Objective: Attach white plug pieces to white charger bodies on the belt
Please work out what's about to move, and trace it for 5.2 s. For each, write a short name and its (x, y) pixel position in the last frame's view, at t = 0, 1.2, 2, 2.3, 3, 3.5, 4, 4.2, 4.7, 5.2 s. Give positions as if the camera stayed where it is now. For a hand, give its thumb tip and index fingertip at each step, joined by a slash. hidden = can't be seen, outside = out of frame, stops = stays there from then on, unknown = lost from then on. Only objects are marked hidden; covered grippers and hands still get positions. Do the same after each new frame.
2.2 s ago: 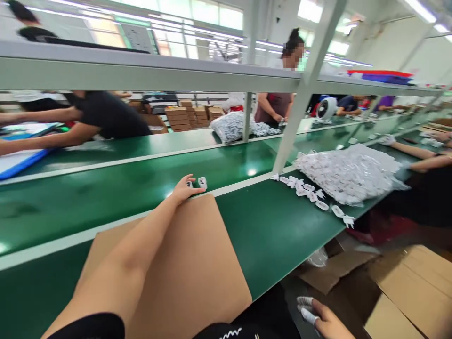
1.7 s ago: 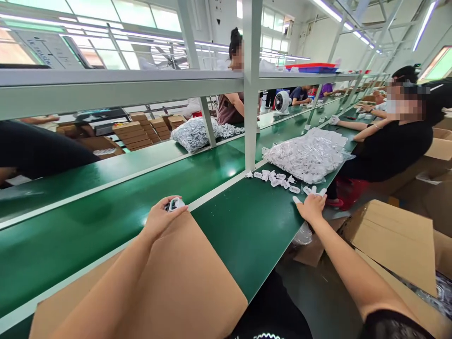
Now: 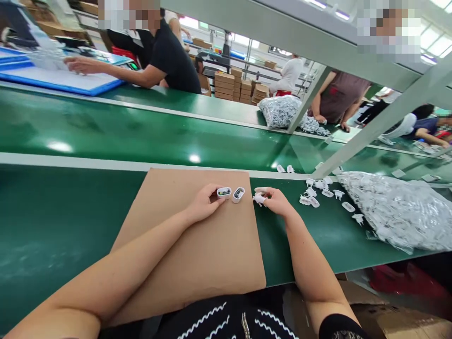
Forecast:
white charger body: (224, 192) (214, 198) (207, 201) (203, 201) (195, 203) (203, 214) (201, 154) (201, 155) (97, 156) (97, 156)
white charger body: (238, 194) (238, 194) (238, 194) (238, 194) (238, 194) (238, 194) (238, 194) (238, 194) (239, 199) (235, 208)
white two-pin plug piece: (259, 198) (178, 191) (191, 191) (187, 193) (182, 200) (194, 218) (201, 151) (199, 149) (90, 149) (90, 149)
white two-pin plug piece: hidden hidden hidden hidden hidden hidden (264, 221) (272, 219) (265, 215) (202, 211)
left hand: (225, 198)/(227, 190) (226, 204)/(227, 194) (230, 214)/(230, 205) (230, 214)/(228, 208) (230, 213)/(225, 210) (230, 213)/(226, 209) (206, 158)/(201, 153) (205, 159)/(193, 146) (244, 211)/(242, 195) (241, 218)/(239, 208)
right hand: (256, 195)/(256, 188) (246, 193)/(247, 179) (230, 201)/(233, 190) (229, 201)/(224, 195) (235, 204)/(225, 205) (237, 205)/(234, 192) (261, 210)/(261, 206) (254, 209)/(263, 204) (256, 199)/(257, 192) (246, 199)/(249, 193)

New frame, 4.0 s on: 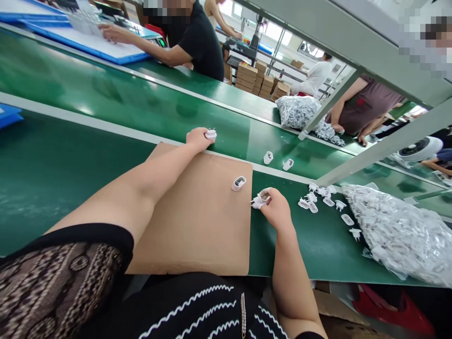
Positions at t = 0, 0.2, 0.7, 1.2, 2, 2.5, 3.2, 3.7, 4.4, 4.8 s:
white charger body: (210, 136) (210, 137) (113, 105) stops
white charger body: (239, 184) (239, 184) (238, 187) (233, 194) (221, 190) (216, 188) (195, 135) (180, 127) (164, 122) (164, 122)
white charger body: (268, 157) (268, 157) (268, 157) (268, 157) (268, 157) (268, 157) (268, 157) (268, 157) (228, 151) (229, 169)
white charger body: (288, 165) (288, 165) (288, 165) (288, 165) (288, 165) (288, 165) (288, 165) (288, 165) (230, 160) (233, 187)
white two-pin plug piece: (211, 132) (210, 131) (108, 96) stops
white two-pin plug piece: (258, 202) (267, 201) (260, 191) (200, 169) (178, 162) (172, 162) (195, 131) (179, 121) (162, 115) (162, 115)
white two-pin plug piece: hidden hidden hidden hidden hidden hidden (261, 201) (261, 192) (259, 184) (257, 187)
left hand: (215, 143)/(211, 138) (213, 144)/(204, 129) (241, 200)/(243, 185) (237, 206)/(237, 197) (233, 202)/(233, 201) (233, 202)/(231, 202) (204, 143)/(200, 140) (209, 132)/(194, 123) (232, 167)/(228, 163) (236, 191)/(233, 187)
right hand: (258, 203)/(259, 199) (251, 201)/(261, 198) (255, 189)/(257, 185) (245, 188)/(249, 183) (235, 195)/(231, 190) (240, 195)/(234, 194) (257, 200)/(261, 190) (258, 193)/(262, 185) (258, 186)/(255, 179) (254, 189)/(255, 183)

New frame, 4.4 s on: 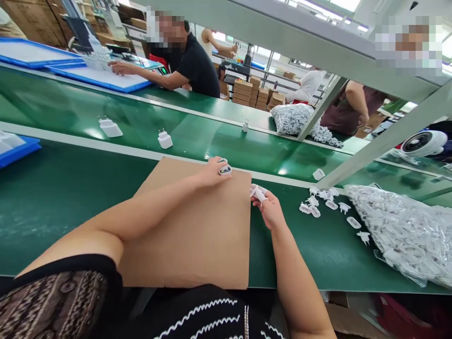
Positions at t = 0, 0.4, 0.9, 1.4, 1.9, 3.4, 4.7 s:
white charger body: (224, 162) (226, 179) (224, 182) (224, 182) (224, 182) (224, 182) (233, 205)
white charger body: (225, 170) (227, 195) (215, 194) (205, 190) (206, 193) (195, 152) (100, 133)
white two-pin plug piece: (256, 191) (240, 191) (205, 185) (200, 185) (202, 189) (194, 147) (94, 126)
white two-pin plug piece: hidden hidden hidden hidden hidden (294, 209) (240, 201)
left hand: (230, 177)/(226, 173) (234, 200)/(232, 197) (240, 214)/(233, 207) (240, 212)/(231, 208) (239, 213)/(232, 209) (204, 155)/(200, 151) (239, 216)/(238, 204)
right hand: (255, 194)/(252, 187) (251, 197)/(252, 191) (243, 202)/(236, 196) (241, 205)/(234, 199) (244, 207)/(235, 203) (294, 204)/(295, 199) (258, 198)/(263, 194)

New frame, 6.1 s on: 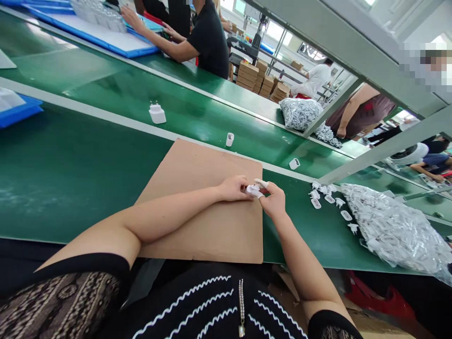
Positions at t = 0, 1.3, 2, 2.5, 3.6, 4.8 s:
white charger body: (251, 190) (188, 119) stops
white charger body: (230, 139) (250, 180) (254, 193) (252, 192) (250, 184) (196, 124)
white charger body: (295, 164) (295, 164) (295, 164) (295, 164) (295, 164) (258, 177)
white two-pin plug piece: (255, 189) (188, 114) stops
white two-pin plug piece: hidden (293, 193) (270, 188) (260, 188) (252, 182) (196, 118)
white two-pin plug piece: hidden (304, 189) (304, 189) (304, 189) (304, 189) (285, 184)
left hand: (254, 200)/(249, 197) (251, 190)/(242, 175) (256, 203)/(254, 198) (254, 202)/(254, 198) (251, 188)/(247, 185) (250, 183)/(251, 179)
right hand: (256, 192)/(254, 183) (287, 185)/(281, 189) (265, 189)/(269, 186) (260, 193)/(262, 188) (273, 185)/(276, 174) (281, 185)/(279, 184)

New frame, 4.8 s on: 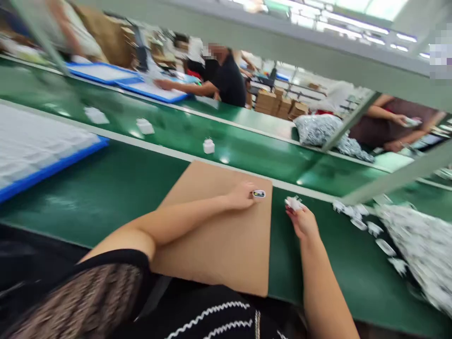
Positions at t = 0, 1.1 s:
white charger body: (258, 194) (258, 210)
white two-pin plug piece: (294, 202) (261, 208)
left hand: (257, 201)/(259, 196) (262, 221)/(261, 215)
right hand: (290, 204)/(289, 203) (265, 209)/(264, 204)

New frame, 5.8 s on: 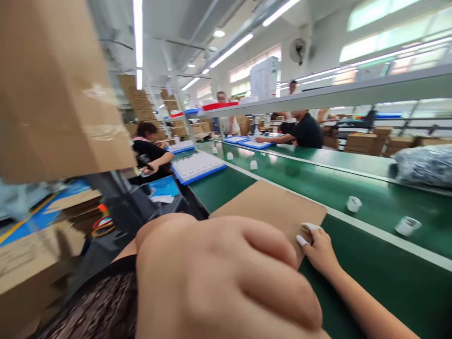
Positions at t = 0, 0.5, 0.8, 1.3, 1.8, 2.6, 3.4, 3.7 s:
white charger body: (354, 203) (354, 203) (354, 203) (344, 198) (337, 186) (304, 195) (273, 194) (270, 195)
white charger body: (408, 226) (408, 226) (408, 226) (408, 226) (408, 226) (318, 216) (298, 220) (298, 220)
white two-pin plug pieces: hidden hidden hidden outside outside (409, 271) (399, 258) (369, 242)
right hand: (300, 235)/(300, 225) (315, 234)/(312, 223) (331, 239)/(331, 228) outside outside (405, 272)/(406, 266) (388, 253)/(399, 251) (357, 234)/(370, 232)

